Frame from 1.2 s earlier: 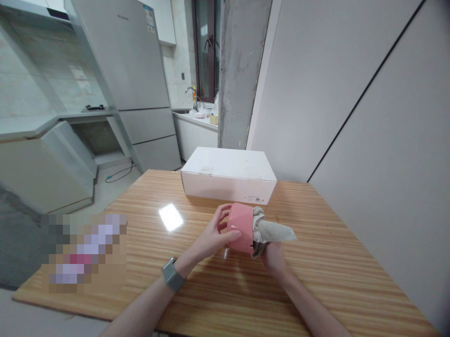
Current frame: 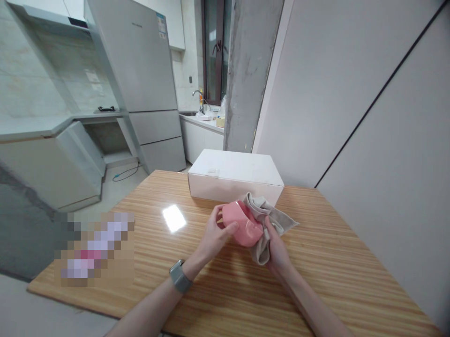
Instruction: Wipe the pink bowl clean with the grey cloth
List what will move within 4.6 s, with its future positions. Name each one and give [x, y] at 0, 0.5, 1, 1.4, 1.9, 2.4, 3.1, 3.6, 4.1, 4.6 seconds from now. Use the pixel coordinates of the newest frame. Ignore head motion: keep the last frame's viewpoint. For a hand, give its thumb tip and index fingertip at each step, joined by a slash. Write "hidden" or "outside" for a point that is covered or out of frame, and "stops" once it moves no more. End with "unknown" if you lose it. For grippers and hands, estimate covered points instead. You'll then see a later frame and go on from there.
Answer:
pink bowl: [243, 224] [252, 226] [247, 231] [243, 227] [250, 232] [246, 224] [250, 237] [234, 214] [244, 219] [308, 228]
grey cloth: [267, 223] [273, 218] [268, 222] [263, 226] [272, 221] [272, 224] [264, 214] [258, 248] [340, 291] [353, 299]
left hand: [238, 222]/[230, 208] [247, 235]/[235, 210] [254, 253]/[238, 208] [253, 252]/[238, 206] [255, 259]/[242, 206] [255, 253]/[242, 205] [255, 270]/[244, 209] [244, 232]/[218, 195] [238, 215]/[239, 211] [323, 244]/[293, 209]

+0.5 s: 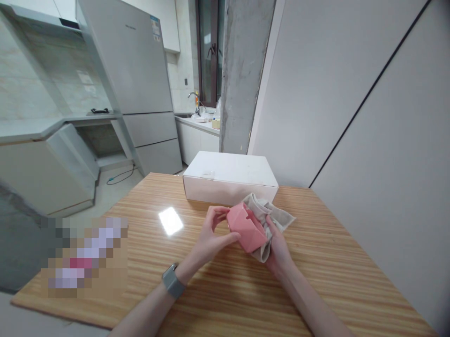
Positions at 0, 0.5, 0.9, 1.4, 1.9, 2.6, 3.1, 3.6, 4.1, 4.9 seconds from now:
pink bowl: [247, 228] [242, 233] [238, 229] [245, 235] [241, 226] [245, 239] [229, 216] [240, 221] [302, 228] [308, 227]
grey cloth: [268, 219] [263, 224] [258, 227] [267, 222] [267, 225] [259, 215] [253, 250] [334, 290] [347, 298] [353, 300]
left hand: [241, 237]/[230, 212] [249, 255]/[233, 210] [248, 255]/[233, 208] [250, 261]/[237, 208] [250, 255]/[236, 207] [250, 273]/[239, 211] [239, 234]/[213, 198] [233, 217]/[235, 213] [316, 244]/[288, 210] [318, 243]/[302, 207]

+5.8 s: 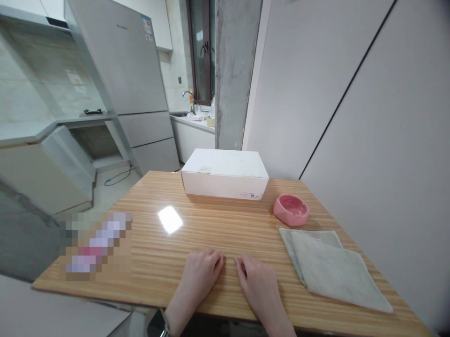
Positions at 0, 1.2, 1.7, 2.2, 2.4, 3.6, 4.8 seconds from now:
pink bowl: [291, 210] [291, 210] [291, 210] [291, 210] [291, 210] hidden [186, 201]
left hand: [221, 255]/[219, 266] [220, 256]/[218, 266] [218, 265]/[221, 269] [219, 268]/[222, 271] [218, 268]/[222, 272] unknown
right hand: [239, 259]/[239, 270] [239, 263]/[240, 276] [239, 264]/[240, 277] [238, 264]/[240, 277] [238, 264]/[241, 277] [247, 265]/[243, 269] [291, 279]/[297, 272]

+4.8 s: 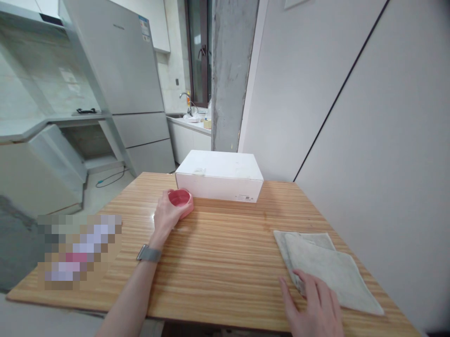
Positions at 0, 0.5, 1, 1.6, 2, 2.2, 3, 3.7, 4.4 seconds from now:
grey cloth: [325, 268] [320, 274] [193, 275] [138, 270] stops
left hand: [191, 202]/[174, 192] [198, 216]/[187, 201] [174, 263]/[179, 247] [158, 262]/[161, 246] [212, 272]/[211, 284] stops
right hand: [285, 283]/[291, 276] [296, 280]/[298, 275] [224, 302]/[215, 291] [263, 283]/[259, 276] [235, 267]/[237, 282] [236, 269]/[238, 283] stops

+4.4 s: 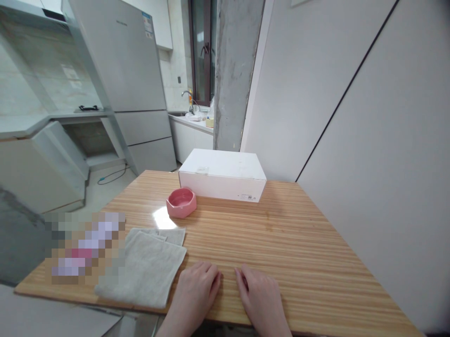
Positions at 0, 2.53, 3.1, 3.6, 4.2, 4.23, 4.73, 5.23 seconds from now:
pink bowl: [181, 202] [230, 210] [228, 210] [228, 210] [230, 210] [229, 210] [233, 210] [225, 207]
grey cloth: [144, 266] [144, 266] [136, 281] [222, 250] [270, 257] [271, 254] [251, 201] [230, 217]
left hand: [214, 273]/[216, 282] [242, 220]/[229, 190] [134, 320]/[151, 283] [229, 271]/[232, 250] [237, 220]/[225, 192] [236, 220]/[225, 193] [240, 226]/[226, 195] [218, 199]/[231, 201]
right hand: [240, 269]/[241, 284] [242, 269]/[242, 284] [241, 270]/[242, 285] [263, 256]/[240, 258] [277, 245]/[272, 241] [278, 242]/[272, 238] [250, 200]/[246, 198] [232, 235]/[220, 221]

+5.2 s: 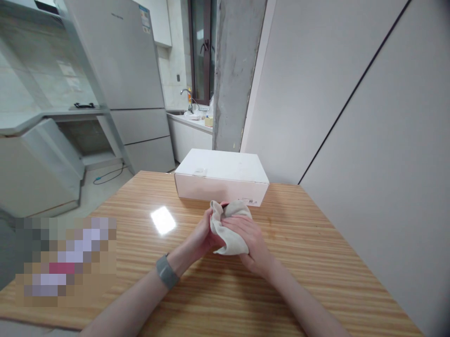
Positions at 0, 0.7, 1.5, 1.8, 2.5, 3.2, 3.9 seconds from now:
pink bowl: [224, 213] [224, 229] [228, 222] [213, 235] [217, 228] [225, 223] [228, 221]
grey cloth: [230, 229] [234, 225] [237, 225] [227, 252] [225, 242] [232, 240] [237, 235]
left hand: [216, 205]/[230, 206] [218, 207]/[235, 214] [222, 212]/[235, 214] [217, 208]/[231, 222] [216, 206]/[232, 220] [222, 213]/[232, 216] [226, 219]/[227, 222]
right hand: [232, 248]/[219, 231] [230, 238]/[219, 230] [233, 236]/[223, 227] [225, 264]/[214, 244] [224, 256]/[215, 241] [231, 250]/[222, 238] [236, 246]/[228, 236]

